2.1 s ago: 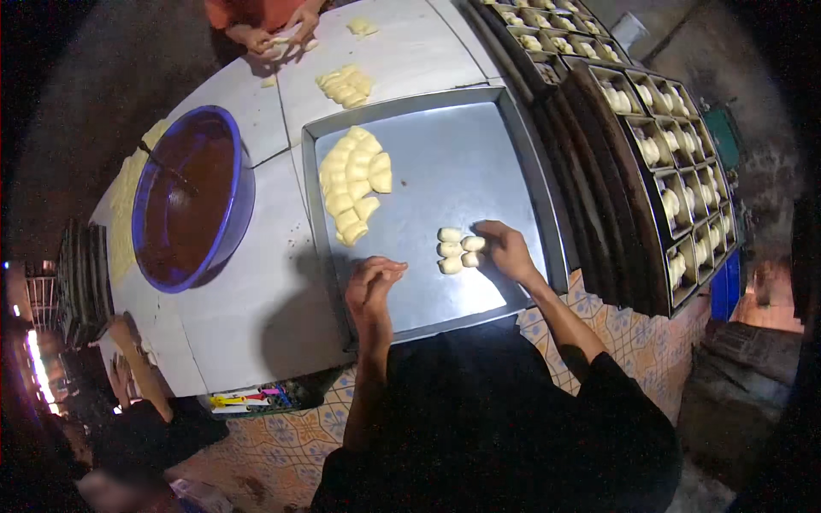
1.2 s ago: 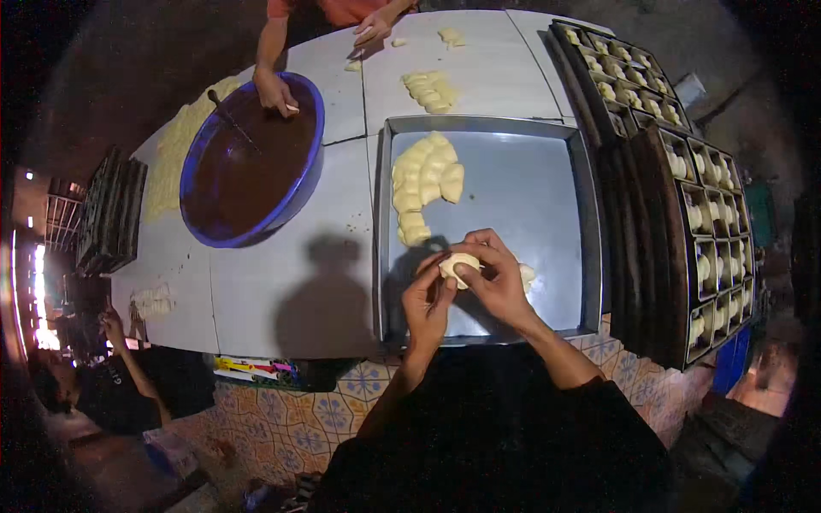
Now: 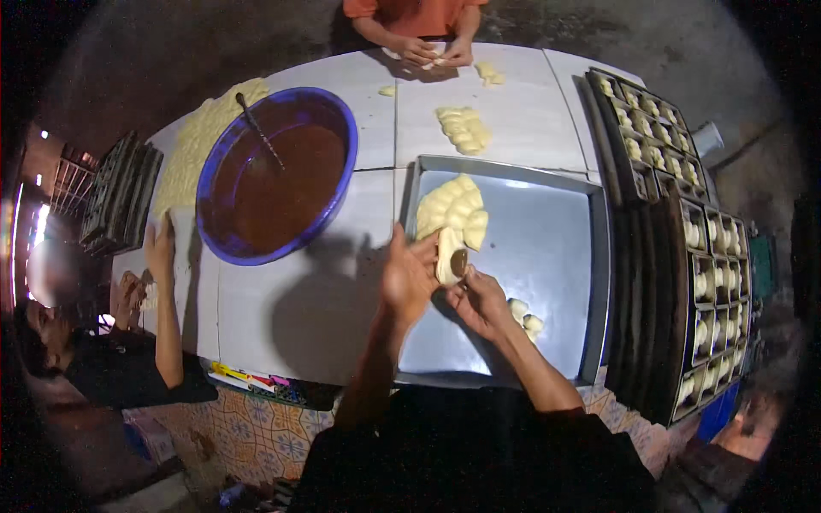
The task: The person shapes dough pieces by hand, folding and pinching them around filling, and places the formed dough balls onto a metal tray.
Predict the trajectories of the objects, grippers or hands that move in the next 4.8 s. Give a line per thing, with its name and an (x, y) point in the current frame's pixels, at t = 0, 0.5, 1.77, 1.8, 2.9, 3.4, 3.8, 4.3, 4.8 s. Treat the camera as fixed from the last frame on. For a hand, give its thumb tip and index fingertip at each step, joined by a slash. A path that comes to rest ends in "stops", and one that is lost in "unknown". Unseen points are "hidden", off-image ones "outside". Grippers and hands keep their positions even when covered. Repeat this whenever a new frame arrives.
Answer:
pale dough piece: (452, 258) (497, 318) (537, 312) stops
pale dough piece: (430, 262) (430, 262) (431, 262) (429, 261) (330, 193) (425, 261) (465, 309) (511, 358) (542, 342)
left hand: (391, 219)/(445, 224) (483, 322)/(483, 305) (405, 321)/(406, 313) (404, 321)/(405, 314) (284, 197)/(334, 174) (339, 229)/(401, 225) (465, 316)/(465, 302) (510, 355)/(507, 334) (434, 316)/(436, 310)
right hand: (466, 269)/(453, 259) (503, 315)/(504, 304) (428, 282)/(428, 265) (425, 284)/(426, 269) (474, 308)/(463, 258) (456, 281)/(442, 266) (480, 318)/(474, 304) (516, 353)/(521, 326) (538, 340)/(548, 306)

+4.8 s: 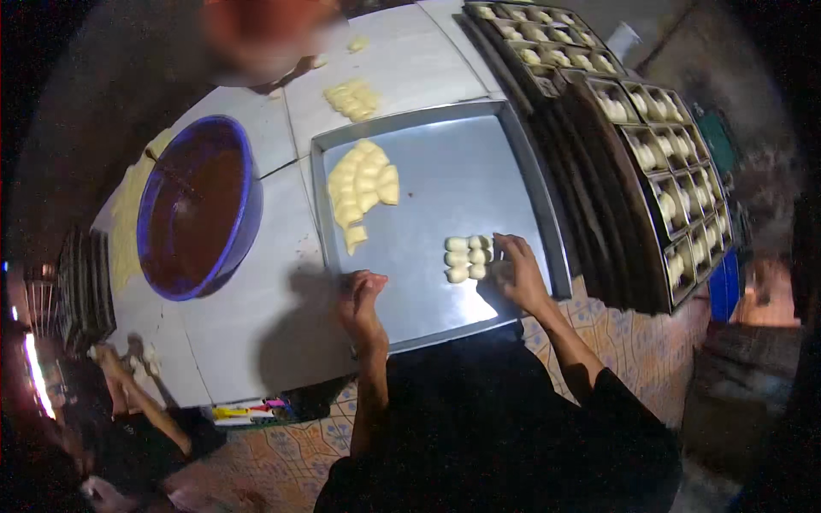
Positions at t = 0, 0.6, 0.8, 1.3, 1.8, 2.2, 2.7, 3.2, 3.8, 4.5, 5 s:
pale dough piece: (355, 236) (366, 295) (396, 276) (405, 263) (245, 215) (365, 239) (443, 269) (488, 304) hidden hidden (504, 255)
pale dough piece: hidden hidden hidden hidden hidden (391, 192) (391, 192) (391, 192) (391, 192) (420, 275) (400, 267)
pale dough piece: hidden hidden hidden hidden hidden (390, 174) (390, 174) (390, 174) (390, 174) (428, 235) (466, 184)
left hand: (372, 278)/(373, 272) (341, 300)/(336, 286) (384, 275)/(380, 259) (337, 281)/(391, 248) (217, 177)/(245, 203) (331, 237)/(352, 223) (432, 275)/(432, 269) (478, 310)/(472, 272) (394, 276)/(389, 265) (427, 278)/(426, 262) (397, 273)/(382, 253)
right hand: (498, 271)/(493, 232) (371, 307)/(357, 294) (392, 276)/(382, 266) (394, 291)/(381, 233) (382, 266)/(381, 214) (386, 236)/(380, 235) (445, 268)/(438, 255) (489, 294)/(470, 277) (467, 204)/(461, 190) (425, 236)/(429, 218) (403, 265)/(396, 250)

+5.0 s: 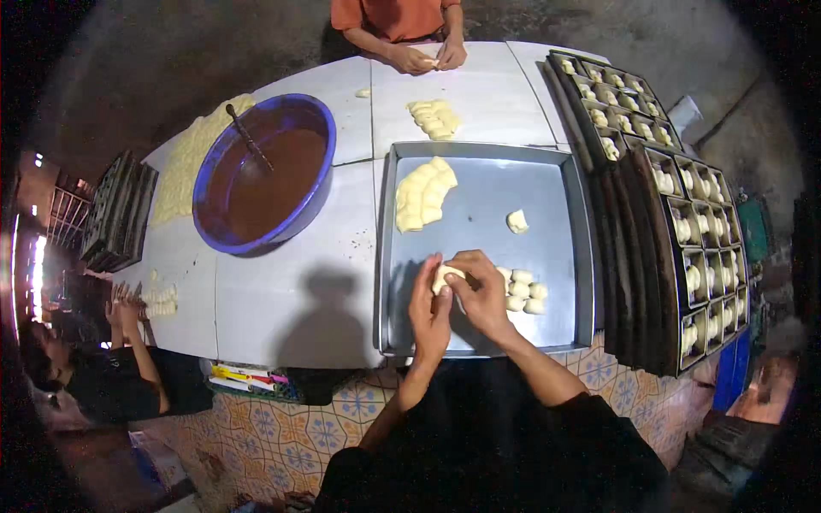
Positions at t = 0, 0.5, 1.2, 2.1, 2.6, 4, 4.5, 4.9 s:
pale dough piece: (446, 278) (449, 257) (418, 229) (507, 309) (538, 276) stops
pale dough piece: (517, 222) (517, 222) (517, 222) (517, 222) (517, 222) (279, 173) (412, 246) (460, 282)
left hand: (443, 282)/(434, 261) (361, 266)/(423, 243) (350, 200)/(397, 203) (500, 307)/(492, 288) (450, 285)/(451, 278) (286, 144)/(278, 165) (371, 223)/(409, 221) (456, 281)/(454, 277)
right hand: (451, 276)/(448, 262) (440, 284)/(433, 232) (439, 239)/(429, 233) (506, 301)/(509, 283) (545, 286)/(541, 262) (426, 278)/(427, 224) (434, 242)/(421, 246) (471, 275)/(468, 266)

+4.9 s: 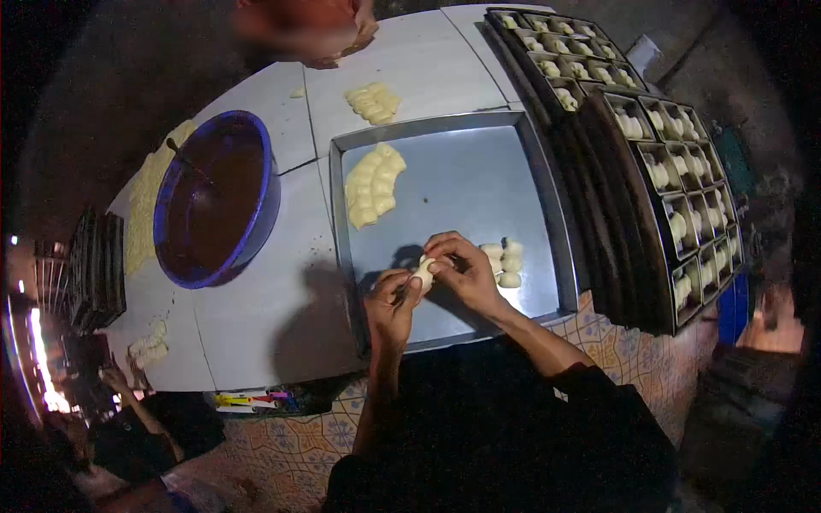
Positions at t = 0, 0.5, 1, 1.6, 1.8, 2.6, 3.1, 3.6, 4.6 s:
pale dough piece: (425, 273) (465, 315) (440, 282) stops
pale dough piece: (384, 203) (384, 203) (384, 203) (398, 287) (391, 280) (258, 211) (363, 265) (422, 303) (446, 267)
left hand: (418, 275)/(416, 270) (459, 311)/(463, 296) (382, 309)/(380, 305) (387, 291)/(391, 279) (387, 287)/(387, 278) (238, 178)/(264, 206) (366, 270)/(370, 255) (415, 286)/(411, 285) (427, 277)/(441, 282)
right hand: (432, 267)/(427, 257) (465, 315)/(449, 303) (420, 242)/(403, 220) (395, 298)/(393, 280) (388, 265)/(384, 256) (360, 282)/(363, 232) (385, 282)/(374, 258) (422, 291)/(418, 276) (459, 268)/(446, 249)

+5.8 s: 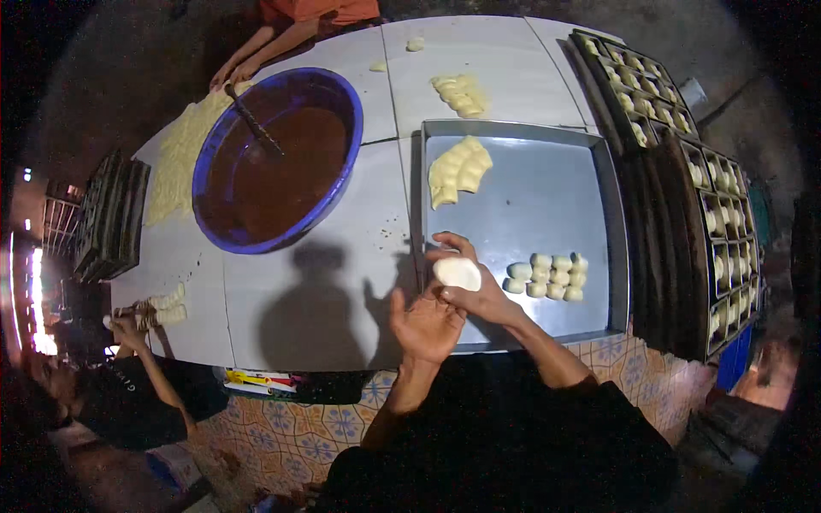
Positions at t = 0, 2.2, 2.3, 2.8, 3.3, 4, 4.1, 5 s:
pale dough piece: (457, 273) (522, 253) stops
pale dough piece: (468, 182) (468, 182) (468, 182) (482, 280) (472, 253) (418, 229) (422, 242) (485, 323)
left hand: (386, 286)/(448, 260) (460, 282)/(459, 272) (462, 280)/(462, 273) (459, 277)/(466, 266) (372, 266)/(445, 236) (352, 206)/(396, 204) (380, 231)/(414, 224) (476, 313)/(457, 270)
right hand: (444, 296)/(440, 243) (512, 219)/(510, 207) (484, 199)/(485, 182) (480, 287)/(483, 270) (462, 288)/(456, 222) (444, 238)/(431, 233) (447, 243)/(435, 242) (485, 310)/(469, 288)

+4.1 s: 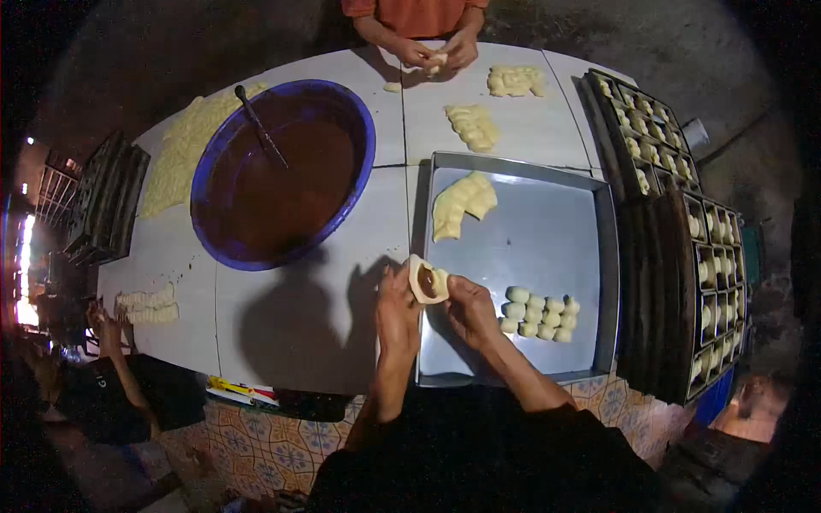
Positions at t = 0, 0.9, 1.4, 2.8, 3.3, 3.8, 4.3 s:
pale dough piece: (427, 280) (482, 364) (488, 323) stops
pale dough piece: (446, 230) (446, 230) (446, 231) (339, 212) (430, 287) (470, 341) (480, 303)
left hand: (386, 264)/(419, 258) (471, 351)/(458, 309) (431, 317)/(429, 305) (339, 179)/(327, 188) (430, 299)/(429, 279) (466, 328)/(455, 312) (438, 318)/(433, 301)
right hand: (449, 280)/(437, 277) (479, 348)/(465, 324) (453, 253)/(457, 235) (435, 304)/(442, 266) (443, 307)/(441, 287) (476, 325)/(474, 312) (493, 309)/(483, 286)

